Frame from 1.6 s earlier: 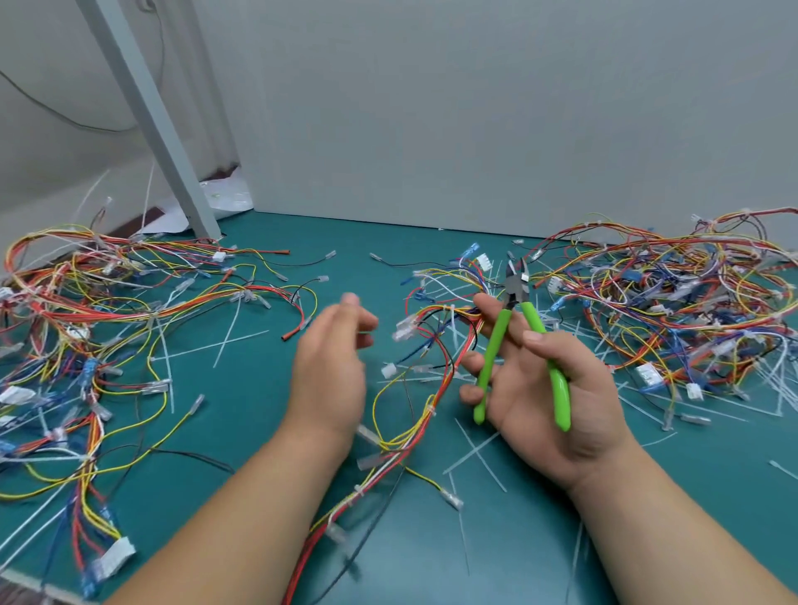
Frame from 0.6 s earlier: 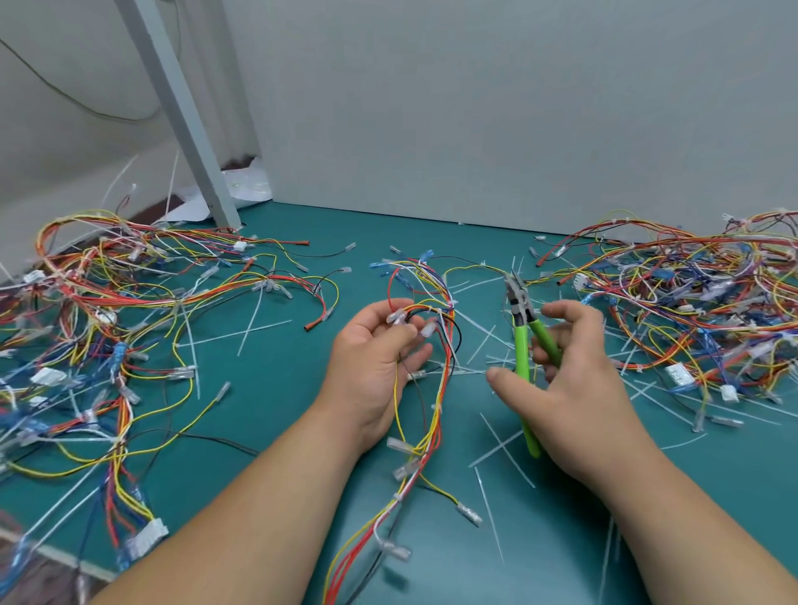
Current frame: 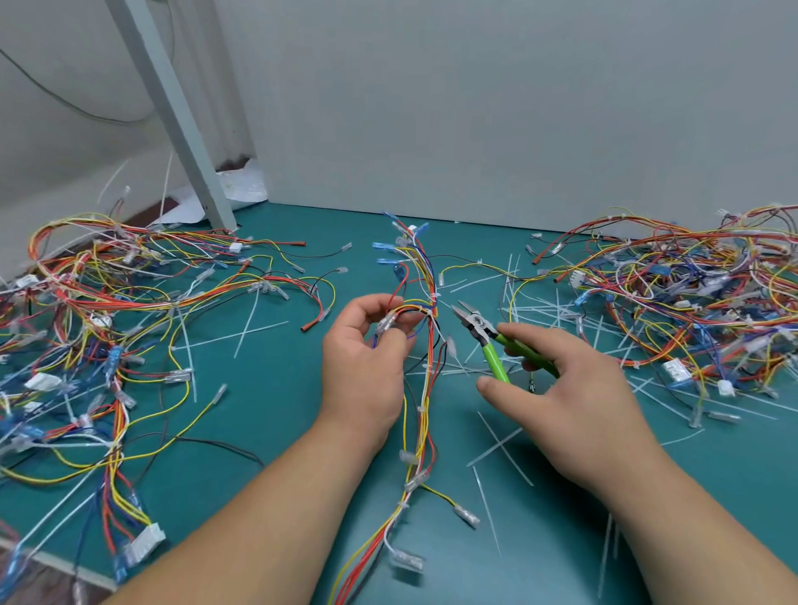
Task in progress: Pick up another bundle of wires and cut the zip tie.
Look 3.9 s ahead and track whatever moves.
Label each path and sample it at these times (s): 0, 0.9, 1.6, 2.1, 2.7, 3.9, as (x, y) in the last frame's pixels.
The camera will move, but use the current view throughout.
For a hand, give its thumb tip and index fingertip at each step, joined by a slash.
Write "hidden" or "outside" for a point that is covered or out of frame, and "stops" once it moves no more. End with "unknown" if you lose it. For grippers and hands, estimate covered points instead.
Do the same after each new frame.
green-handled wire cutters: (496, 352) (495, 366) (501, 367) (504, 368) (514, 377) (517, 381)
multicolored wire harness with blue terminals: (424, 412) (422, 413) (424, 415) (424, 417) (423, 427) (422, 431)
left hand: (404, 331)/(405, 307) (410, 332)/(422, 310) (408, 341)/(426, 308) (411, 341)/(430, 311) (424, 343)/(444, 320) (427, 349)/(449, 325)
right hand: (479, 388)/(489, 331) (488, 393)/(483, 346) (493, 391)/(485, 349) (499, 391)/(489, 354) (511, 399)/(501, 367) (511, 402)/(502, 376)

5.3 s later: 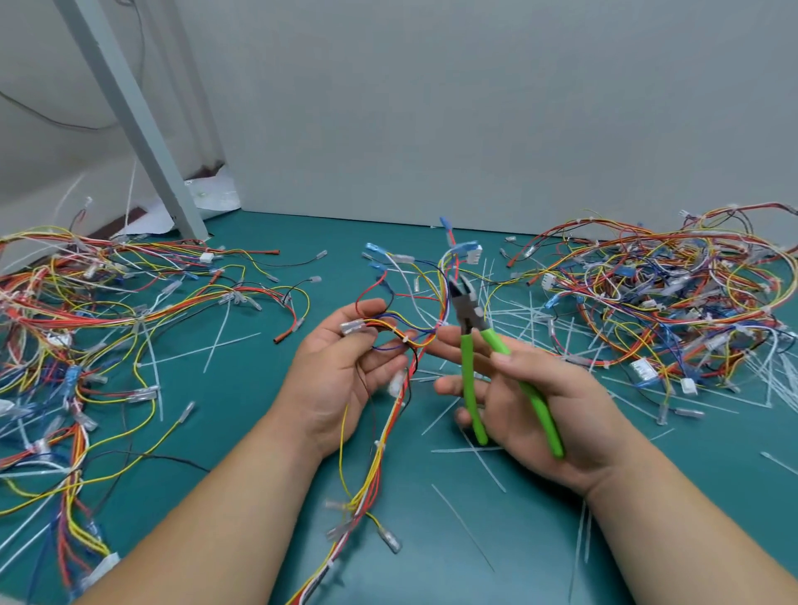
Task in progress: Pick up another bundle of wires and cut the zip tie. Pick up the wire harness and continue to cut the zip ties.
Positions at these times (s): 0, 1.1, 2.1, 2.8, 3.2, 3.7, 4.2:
green-handled wire cutters: (486, 352) (572, 310) (564, 323) (568, 316) (525, 344) outside (657, 245)
multicolored wire harness with blue terminals: (393, 412) (475, 380) (378, 221) (415, 288) (445, 377) (592, 113) (551, 267)
left hand: (375, 332)/(383, 306) (455, 368)/(474, 408) (354, 175)/(375, 204) (392, 161)/(412, 194) (455, 358)/(451, 362) (400, 377)/(396, 403) (403, 374)/(384, 401)
right hand: (488, 364)/(436, 339) (585, 295)/(546, 277) (562, 329)/(532, 288) (550, 337)/(542, 282) (519, 377)/(459, 305) (703, 10)/outside (607, 251)/(600, 235)

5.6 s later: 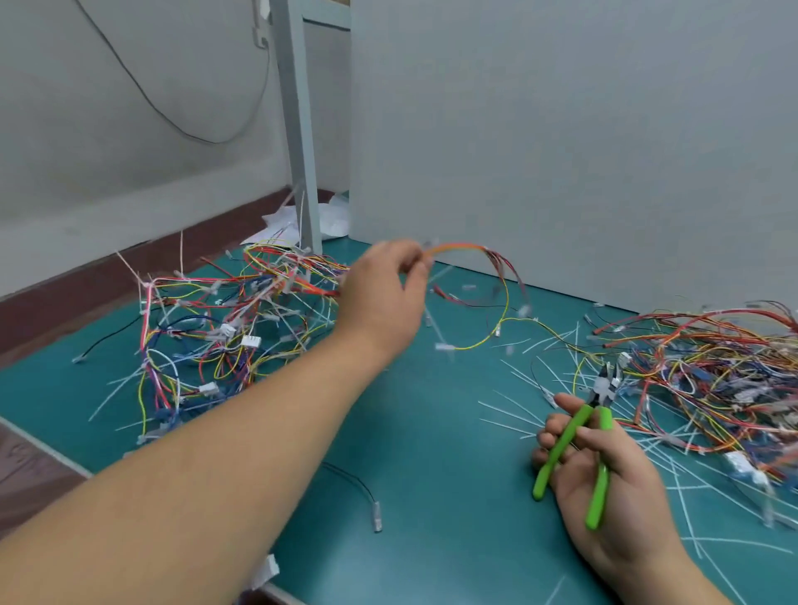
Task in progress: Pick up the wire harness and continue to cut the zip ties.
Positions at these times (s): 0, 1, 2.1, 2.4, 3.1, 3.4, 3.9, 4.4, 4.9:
green-handled wire cutters: (586, 434) (585, 434) (358, 323) (356, 345) (357, 330) (408, 250) (502, 173) (521, 220) (572, 205)
multicolored wire harness with white connector: (284, 264) (284, 264) (284, 264) (277, 283) (270, 281) (338, 208) (438, 143) (447, 175) (493, 173)
red, orange and yellow wire harness: (418, 256) (374, 273) (338, 315) (343, 317) (355, 323) (361, 326) (361, 336) (373, 329) (373, 329)
left hand: (424, 255)/(424, 273) (368, 264)/(356, 283) (432, 386)/(406, 358) (442, 402)/(421, 366) (436, 401)/(430, 366) (434, 398)/(437, 352) (423, 389)/(405, 349) (398, 253)/(384, 258) (322, 247)/(323, 255)
right hand: (573, 431)/(555, 398) (575, 431)/(551, 395) (344, 342)/(352, 341) (346, 363)/(353, 363) (341, 341)/(331, 342) (384, 257)/(372, 243) (477, 177)/(469, 144) (499, 220)/(477, 197) (552, 206)/(531, 180)

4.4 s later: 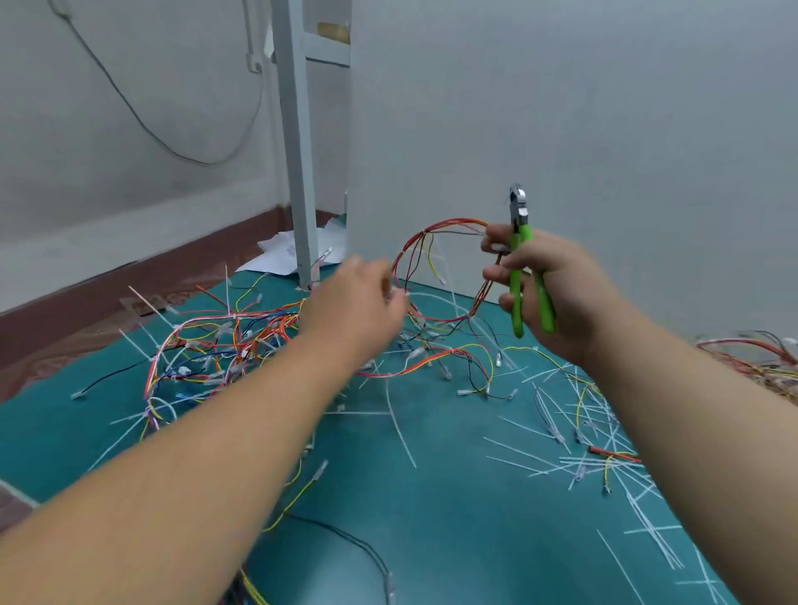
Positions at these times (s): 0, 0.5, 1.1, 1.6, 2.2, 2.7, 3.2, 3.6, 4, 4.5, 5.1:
green-handled wire cutters: (526, 259) (576, 246) (550, 283) (565, 303) (600, 277) (641, 254) (654, 289) (662, 418) (654, 458) (722, 454) (608, 427)
multicolored wire harness with white connector: (461, 227) (503, 222) (487, 250) (504, 270) (539, 236) (565, 208) (561, 238) (585, 269) (599, 334) (582, 426) (535, 485)
left hand: (402, 289)/(388, 293) (323, 279)/(323, 286) (364, 325)/(372, 269) (374, 275)/(365, 287) (382, 277)/(363, 272) (415, 292)/(400, 276) (466, 346)/(453, 327) (465, 251)/(465, 252) (462, 276)/(486, 282) (539, 300)/(533, 289) (543, 365)/(543, 363)
right hand: (505, 260)/(482, 235) (556, 247)/(535, 220) (525, 304)/(506, 262) (538, 309)/(530, 277) (571, 278)/(570, 237) (609, 262)/(601, 208) (626, 307)/(595, 241) (638, 454)/(598, 372) (618, 467)/(598, 414) (673, 443)/(683, 405) (587, 442)/(560, 378)

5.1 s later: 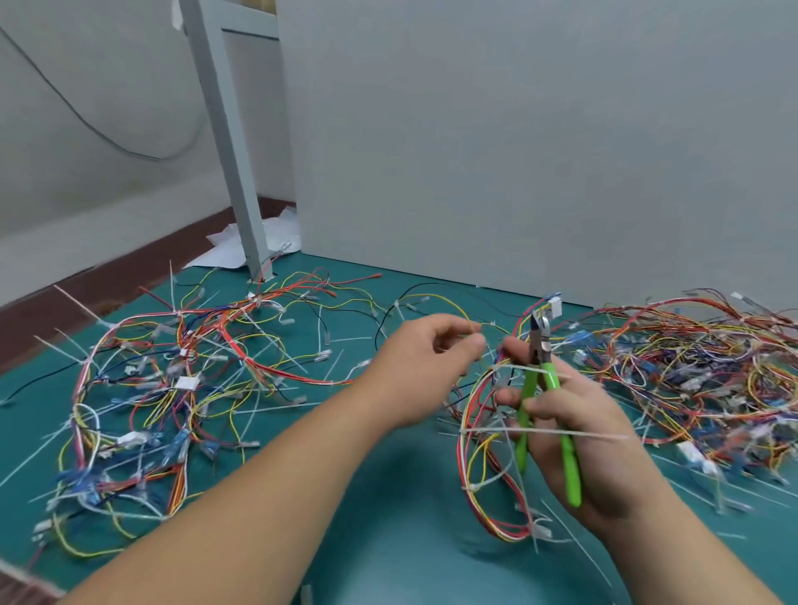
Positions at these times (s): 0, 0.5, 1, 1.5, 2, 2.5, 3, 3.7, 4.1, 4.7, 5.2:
green-handled wire cutters: (545, 397) (543, 348) (589, 363) (559, 392) (508, 412) (500, 408) (502, 405) (504, 413) (489, 428) stops
multicolored wire harness with white connector: (474, 462) (487, 432) (479, 434) (477, 427) (469, 424) (467, 397) (466, 391) (464, 396) (436, 352) (458, 365) (460, 363)
left hand: (482, 339)/(484, 337) (504, 310)/(499, 290) (444, 346)/(444, 356) (422, 346)/(440, 350) (454, 359)/(465, 374) (455, 356)/(471, 355) (455, 355)/(468, 348) (448, 356)/(455, 351) (442, 364)/(445, 356) (455, 361)/(457, 358) (458, 360)/(464, 356)
right hand: (525, 414)/(499, 351) (530, 386)/(483, 308) (566, 360)/(554, 307) (516, 437)/(548, 327) (488, 423)/(492, 381) (483, 445)/(490, 382) (477, 426)/(497, 377) (486, 427)/(484, 391) (472, 459)/(476, 399) (485, 425)/(481, 407) (477, 432)/(474, 408)

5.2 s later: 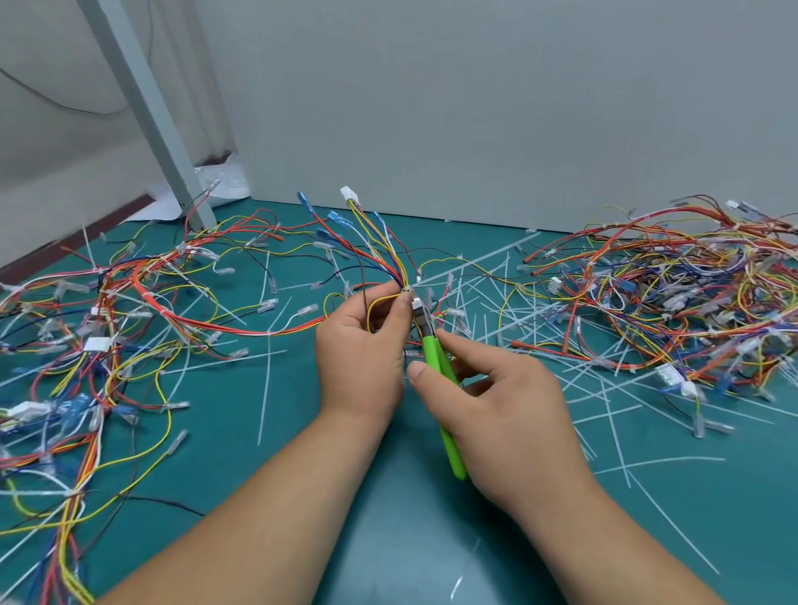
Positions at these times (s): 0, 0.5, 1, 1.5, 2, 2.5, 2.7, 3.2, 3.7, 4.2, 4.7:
green-handled wire cutters: (436, 362) (441, 360) (450, 349) (450, 348) (449, 346) (449, 350) (448, 352) stops
right hand: (416, 370)/(417, 344) (420, 374)/(438, 334) (427, 370)/(443, 315) (426, 371)/(444, 316) (428, 369)/(445, 316) (426, 373)/(445, 316) (425, 375)/(443, 317) (424, 373)/(441, 316) (426, 374)/(441, 317) (421, 374)/(438, 323) (421, 368)/(448, 381)

